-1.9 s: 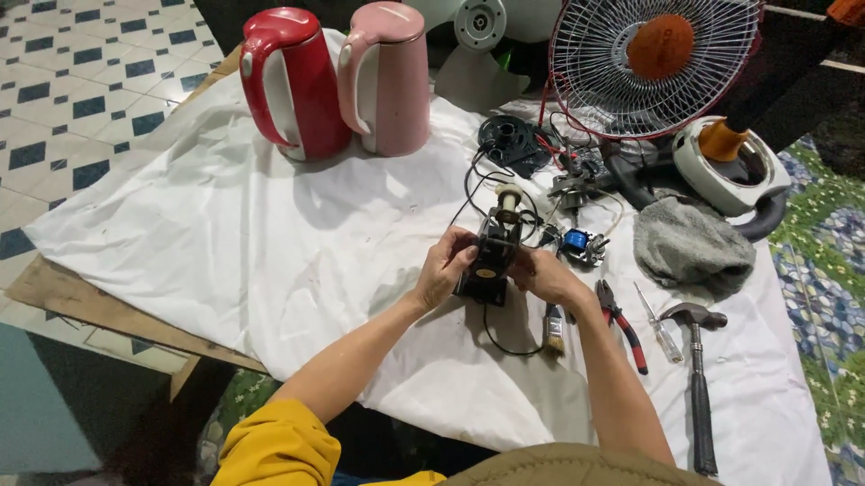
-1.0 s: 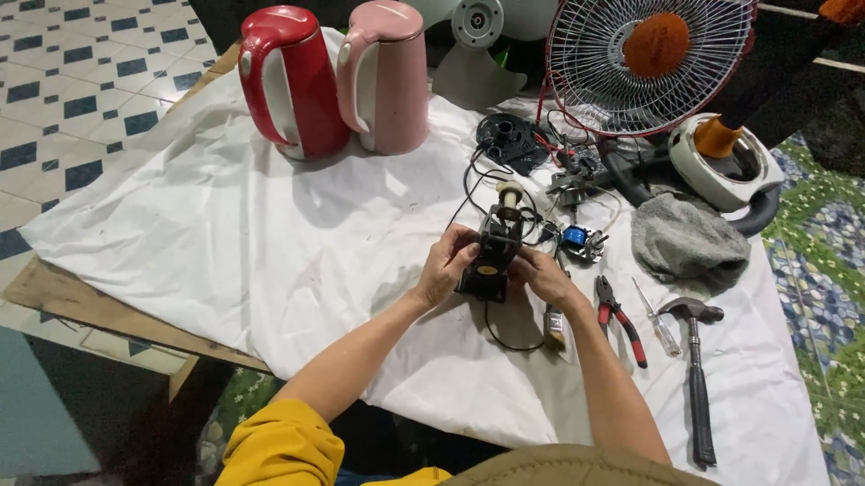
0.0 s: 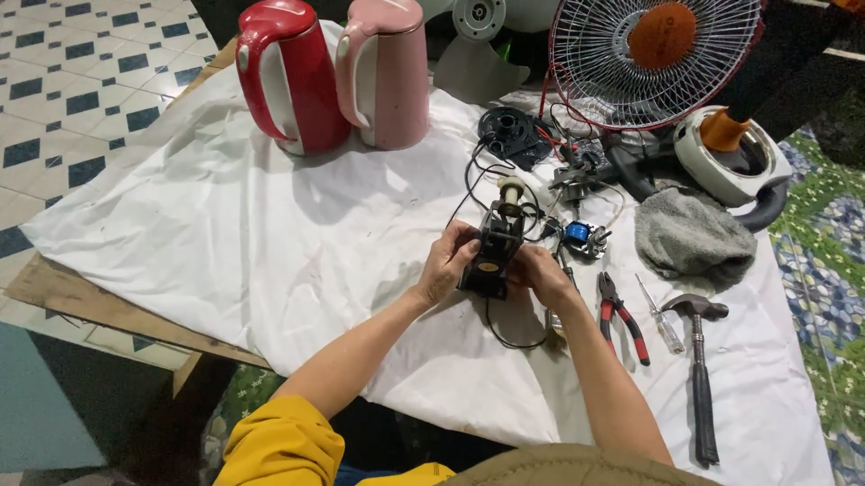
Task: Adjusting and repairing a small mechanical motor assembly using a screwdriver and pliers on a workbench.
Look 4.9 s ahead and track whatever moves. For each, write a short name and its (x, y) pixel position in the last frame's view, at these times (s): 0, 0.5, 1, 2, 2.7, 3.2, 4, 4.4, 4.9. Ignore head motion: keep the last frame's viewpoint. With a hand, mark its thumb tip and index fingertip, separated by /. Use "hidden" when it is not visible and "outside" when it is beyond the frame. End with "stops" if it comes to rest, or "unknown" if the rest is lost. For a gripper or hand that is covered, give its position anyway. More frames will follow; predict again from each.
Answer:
right hand: (509, 253)/(509, 264) (511, 246)/(505, 252) (523, 249)/(520, 253) (509, 260)/(503, 257) (509, 265)/(506, 252) (508, 259)/(504, 256) (509, 255)/(514, 259) (518, 260)/(515, 239) (495, 258)/(510, 254)

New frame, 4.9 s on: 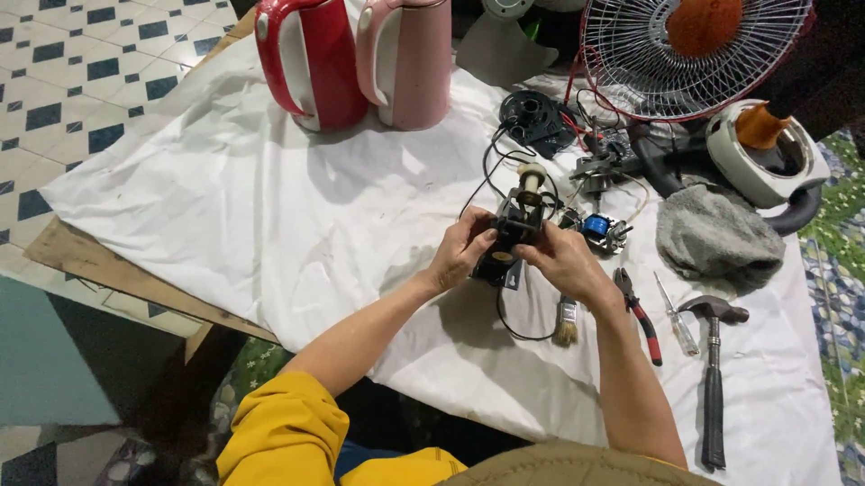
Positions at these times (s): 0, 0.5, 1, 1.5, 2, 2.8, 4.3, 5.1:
right hand: (511, 247)/(527, 243) (509, 254)/(528, 250) (507, 256)/(526, 252) (517, 247)/(536, 245) (519, 242)/(535, 249) (515, 248)/(537, 247) (519, 246)/(542, 221) (517, 246)/(540, 221)

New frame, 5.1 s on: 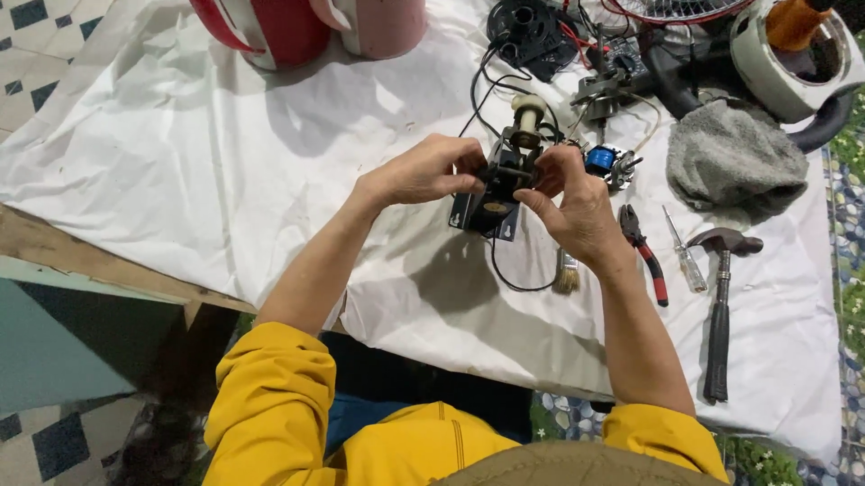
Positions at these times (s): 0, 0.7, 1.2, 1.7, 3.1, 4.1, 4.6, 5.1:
left hand: (480, 188)/(481, 172) (476, 204)/(488, 161) (483, 177)/(483, 173) (477, 198)/(489, 165) (474, 194)/(493, 155) (483, 185)/(474, 182) (479, 195)/(482, 162) (450, 174)/(464, 139)

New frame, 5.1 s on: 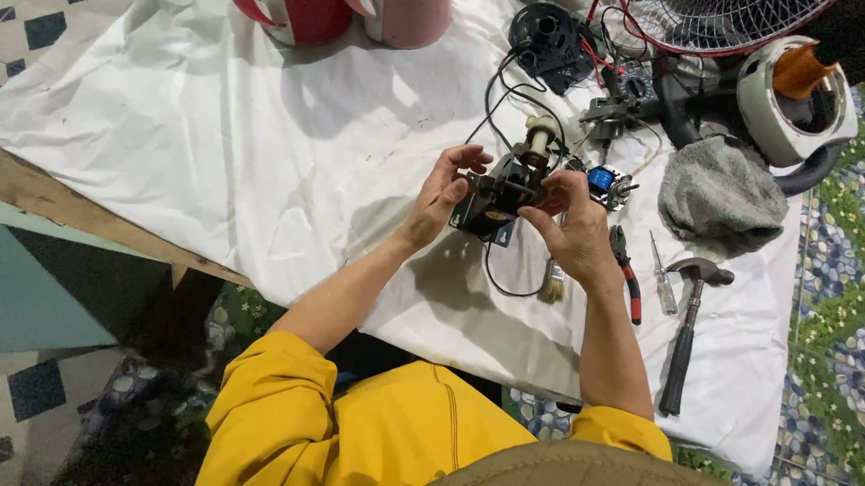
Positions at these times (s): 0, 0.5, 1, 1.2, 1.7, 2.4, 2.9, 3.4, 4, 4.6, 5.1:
left hand: (465, 182)/(481, 147) (463, 187)/(481, 154) (465, 183)/(482, 165) (474, 188)/(488, 161) (485, 199)/(492, 173) (490, 195)/(483, 166) (483, 199)/(479, 159) (479, 200)/(481, 158) (477, 199)/(491, 170) (489, 193)/(490, 170) (478, 189)/(482, 163)

